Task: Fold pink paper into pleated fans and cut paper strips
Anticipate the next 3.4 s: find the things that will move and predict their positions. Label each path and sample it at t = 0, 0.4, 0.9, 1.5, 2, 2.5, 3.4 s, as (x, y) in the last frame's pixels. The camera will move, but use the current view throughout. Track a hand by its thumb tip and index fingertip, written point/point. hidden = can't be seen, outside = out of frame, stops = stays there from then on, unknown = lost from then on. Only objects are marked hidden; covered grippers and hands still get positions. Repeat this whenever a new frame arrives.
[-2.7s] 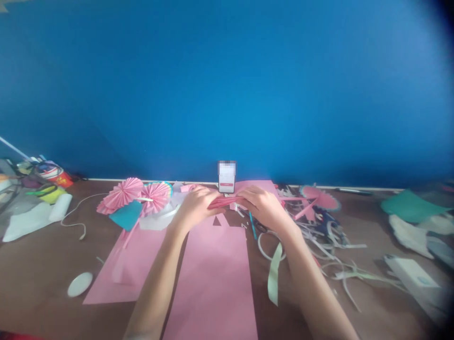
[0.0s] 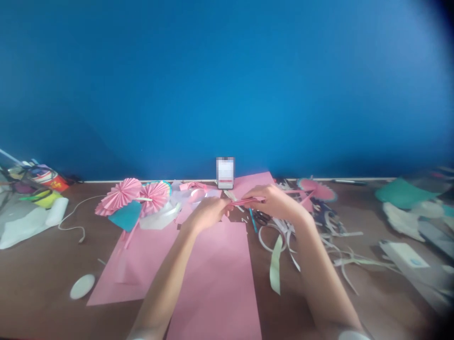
pleated pink paper strip: (241, 202) (240, 206) (242, 204) (234, 196) (228, 187) (221, 195) hidden
left hand: (230, 207)/(233, 213) (233, 210)/(231, 217) (239, 206)/(244, 212) (230, 202)/(228, 202) (226, 195)/(227, 188) (223, 200)/(219, 190) unknown
right hand: (248, 202)/(242, 204) (243, 206)/(237, 208) (247, 201)/(245, 204) (237, 194)/(238, 189) (249, 184)/(248, 178) (237, 224)/(236, 215) (241, 214)/(234, 212)

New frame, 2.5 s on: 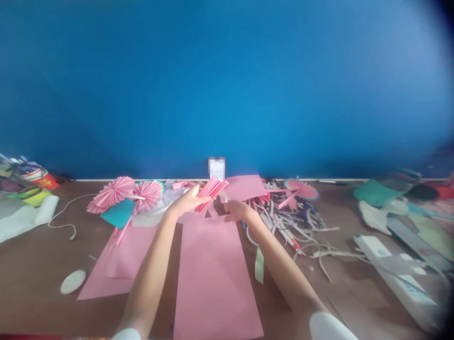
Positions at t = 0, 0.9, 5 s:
right hand: (227, 220)/(226, 212) (230, 211)/(224, 209) (293, 190)/(302, 188)

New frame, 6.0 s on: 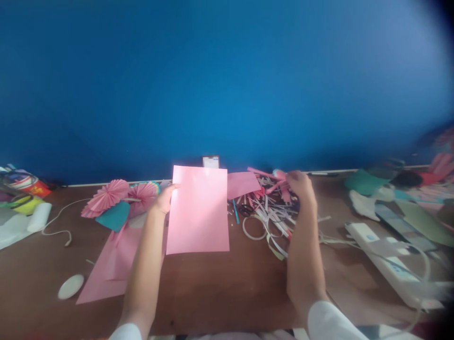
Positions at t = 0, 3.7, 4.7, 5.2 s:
round pink paper fan with teal rim and handles: (282, 180) (242, 175) stops
right hand: (289, 178)/(289, 174) (250, 172)/(250, 171) (245, 175)/(245, 173) (246, 175)/(246, 173)

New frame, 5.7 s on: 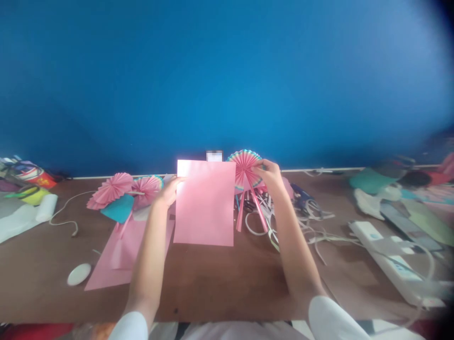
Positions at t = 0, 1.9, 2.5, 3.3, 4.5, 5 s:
flat pink paper sheet: (205, 202) (202, 205) (210, 225) (195, 223) (193, 199) (191, 195)
round pink paper fan with teal rim and handles: (245, 171) (295, 185) stops
dark-handled scissors: hidden hidden hidden (243, 200) (256, 179) (261, 188)
right hand: (253, 169)/(254, 168) (230, 177)/(230, 166) (224, 186)/(222, 187) (248, 203)/(241, 199) (256, 187)/(255, 169) (264, 195)/(255, 185)

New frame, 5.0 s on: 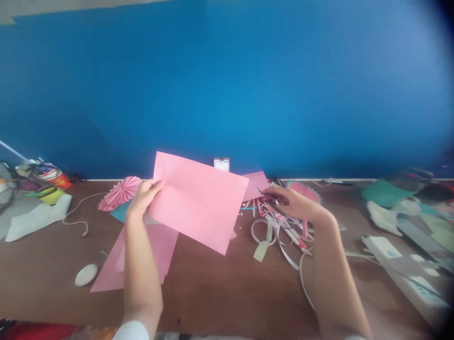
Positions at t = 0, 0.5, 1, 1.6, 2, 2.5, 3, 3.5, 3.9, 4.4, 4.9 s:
flat pink paper sheet: (197, 200) (201, 201) (204, 202) (206, 201) (206, 200) (204, 200) (204, 201) (205, 203) (208, 206) (211, 211) (212, 205)
dark-handled scissors: (268, 196) (264, 200) (266, 203) (266, 204) (264, 204) (264, 201) (262, 201) (262, 201) (262, 202) (258, 202) (257, 202)
right hand: (272, 204)/(262, 193) (265, 211)/(257, 201) (265, 212)/(257, 205) (268, 215)/(259, 210) (267, 213)/(259, 211) (265, 208)/(256, 206) (268, 208)/(257, 205) (267, 211)/(258, 207) (262, 212)/(255, 207) (256, 212)/(249, 209) (260, 209)/(252, 206)

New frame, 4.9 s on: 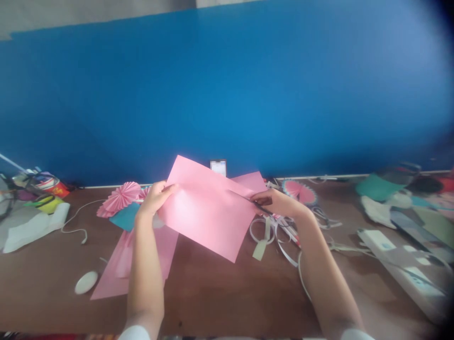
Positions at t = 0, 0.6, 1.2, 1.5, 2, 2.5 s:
flat pink paper sheet: (210, 207) (210, 211) (212, 212) (219, 213) (217, 214) (214, 209)
left hand: (180, 186)/(176, 190) (178, 187)/(175, 193) (185, 188)/(185, 189) (192, 187)/(192, 189) stops

